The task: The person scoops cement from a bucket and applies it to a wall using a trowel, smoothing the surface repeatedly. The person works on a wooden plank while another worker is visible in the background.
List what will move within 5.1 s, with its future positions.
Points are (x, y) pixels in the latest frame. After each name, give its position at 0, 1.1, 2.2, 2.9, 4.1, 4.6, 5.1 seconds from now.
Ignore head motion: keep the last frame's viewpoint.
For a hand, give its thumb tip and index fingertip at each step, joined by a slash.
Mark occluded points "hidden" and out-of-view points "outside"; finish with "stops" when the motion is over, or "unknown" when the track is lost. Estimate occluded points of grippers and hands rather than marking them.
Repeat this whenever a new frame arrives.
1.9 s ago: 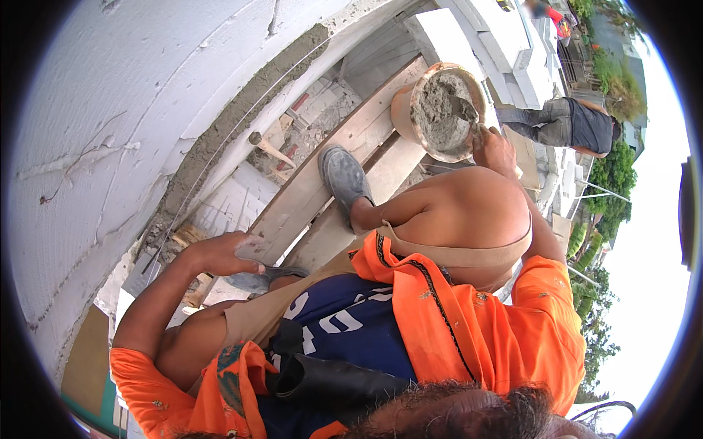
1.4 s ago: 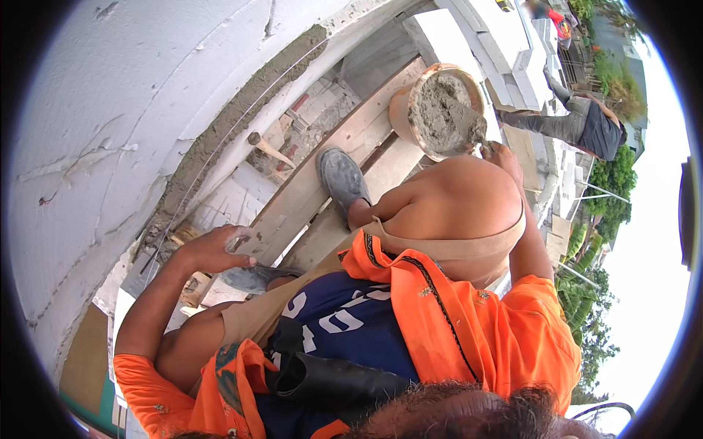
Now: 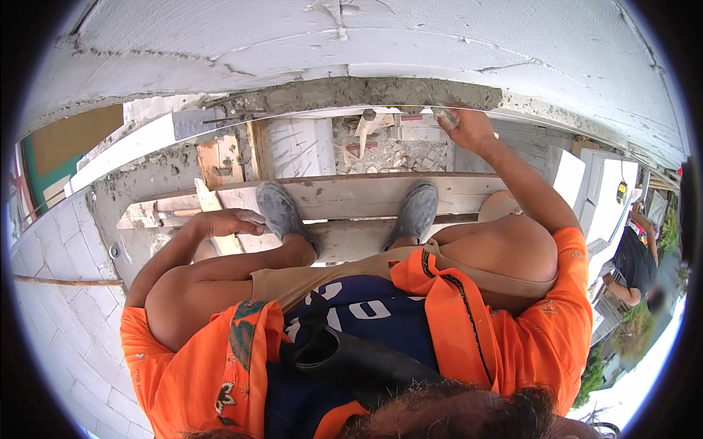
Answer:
trowel with wooden handle: (435, 112) (422, 113) (555, 264) (510, 265) (465, 105) (432, 125) (460, 118)
left hand: (261, 232)/(265, 224) (266, 230)/(269, 222) (296, 205)/(292, 213) (289, 199)/(288, 203) (279, 216)/(281, 207) (289, 202)/(290, 195) (286, 204)/(288, 197)
right hand: (441, 120)/(443, 105) (433, 122)/(441, 118) (549, 288)/(554, 285) (514, 270)/(505, 279) (469, 120)/(472, 106) (437, 138)/(437, 148) (464, 132)/(470, 134)

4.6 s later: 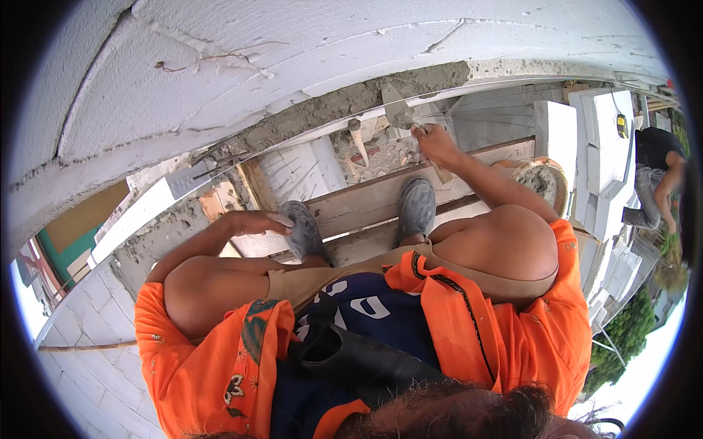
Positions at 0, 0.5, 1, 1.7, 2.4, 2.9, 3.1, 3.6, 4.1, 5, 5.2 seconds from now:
trowel with wooden handle: (404, 119) (427, 103) (407, 105) (529, 175) (520, 226) (526, 217) (547, 223) (522, 228) (533, 219) (431, 99) (433, 105)
left hand: (290, 232)/(292, 226) (287, 235)/(291, 228) (289, 237)/(292, 230) (288, 232)/(291, 235) (290, 223)/(292, 229) (291, 222)/(292, 229) (289, 223)/(291, 229) (291, 221)/(292, 229) (296, 224)/(294, 231) (302, 227)/(294, 235) (305, 226)/(296, 234)
right hand: (412, 129)/(417, 139) (435, 115)/(443, 115) (421, 112)/(431, 111) (539, 206)/(544, 198) (522, 231)/(518, 234) (529, 238)/(535, 241) (543, 246)/(546, 251) (523, 227)/(517, 239) (539, 235)/(532, 241) (413, 97)/(418, 102) (422, 116)/(417, 116)

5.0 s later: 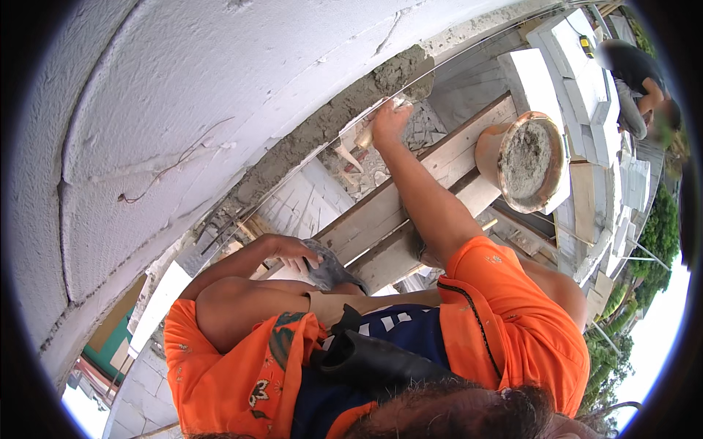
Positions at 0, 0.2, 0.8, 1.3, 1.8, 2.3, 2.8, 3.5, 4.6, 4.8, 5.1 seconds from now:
trowel with wooden handle: (404, 94) (408, 101) (404, 92) (400, 105) (411, 89) (533, 151) (537, 187) (518, 186) (429, 89) (400, 87) (429, 76)
right hand: (386, 99)/(393, 102) (401, 115)/(396, 116) (403, 100)/(398, 110) (405, 123)/(414, 125) (416, 96)/(416, 105) (556, 187)/(555, 178) (536, 191)/(541, 204) (536, 193)/(528, 203) (430, 94)/(421, 96) (400, 97)/(393, 104) (427, 79)/(421, 87)

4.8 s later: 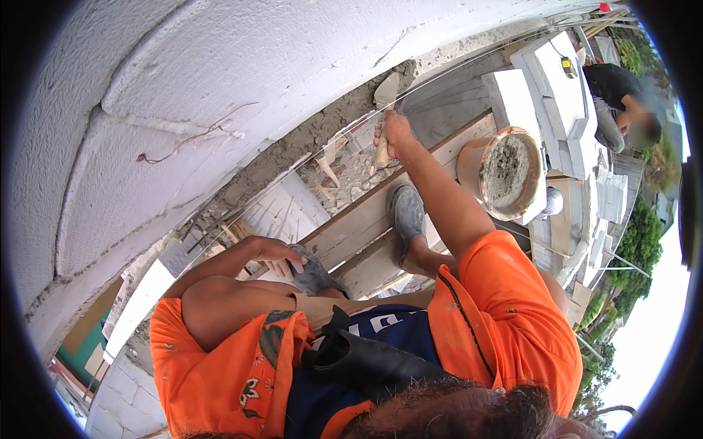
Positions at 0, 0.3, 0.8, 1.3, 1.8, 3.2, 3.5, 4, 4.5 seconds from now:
trowel with wooden handle: (387, 101) (415, 91) (405, 91) (377, 109) (361, 128) (506, 207) (523, 192) (519, 195) (508, 207)
right hand: (386, 110)/(379, 116) (413, 94)/(406, 101) (403, 100)/(400, 108) (377, 115)/(375, 127) (365, 140)/(365, 152) (511, 206)/(511, 220) (520, 205)/(523, 204) (525, 210)/(532, 214) (514, 205)/(516, 214)

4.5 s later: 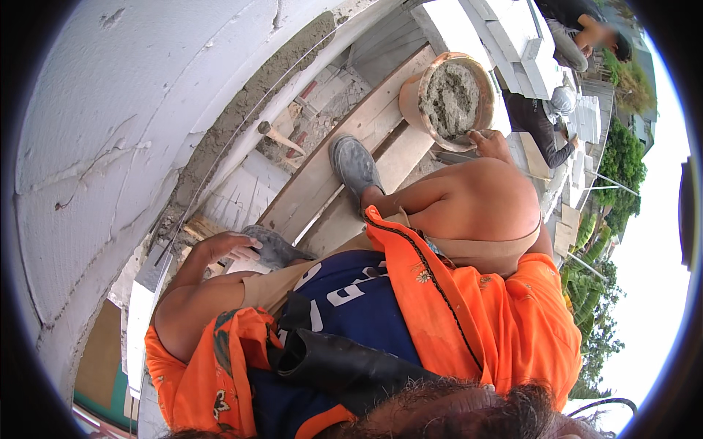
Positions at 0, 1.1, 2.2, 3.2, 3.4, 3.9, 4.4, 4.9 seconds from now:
trowel with wooden handle: (464, 135) (278, 154) (308, 132) (272, 157) (279, 154) (304, 132) (345, 113) (360, 102)
short pale wooden board: hidden (234, 308) (234, 308) (234, 308) (238, 307) (246, 274) (268, 194) (285, 153)
left hand: (253, 240)/(258, 248) (270, 253)/(263, 246) (268, 260)/(263, 263) (276, 299)/(261, 318) (287, 286)/(262, 296) (272, 301)/(247, 280) (291, 199)/(268, 183) (318, 147)/(293, 126)
right hand: (470, 132)/(474, 141) (295, 147)/(292, 127) (324, 123)/(316, 105) (288, 144)/(280, 129) (295, 141)/(286, 127) (322, 126)/(323, 112) (330, 106)/(334, 120) (342, 89)/(344, 90)

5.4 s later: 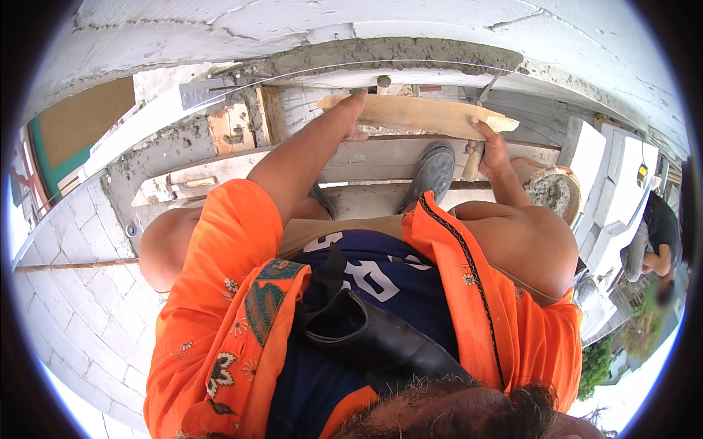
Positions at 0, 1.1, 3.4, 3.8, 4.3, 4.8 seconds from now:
trowel with wooden handle: (479, 126) (487, 135) (547, 241) (458, 135) (404, 77) (392, 87)
short pale wooden board: (417, 114) (375, 95) (370, 87) stops
left hand: (366, 88)/(360, 106) (342, 89)/(344, 81) (341, 88)/(347, 77) (345, 82)/(353, 76) (341, 79)/(354, 79) (338, 77)/(354, 77)
right hand: (473, 120)/(471, 118) (477, 145)/(479, 147) (551, 253)/(544, 261) (480, 156)/(484, 154) (413, 91)/(419, 77) (413, 112)/(408, 95)

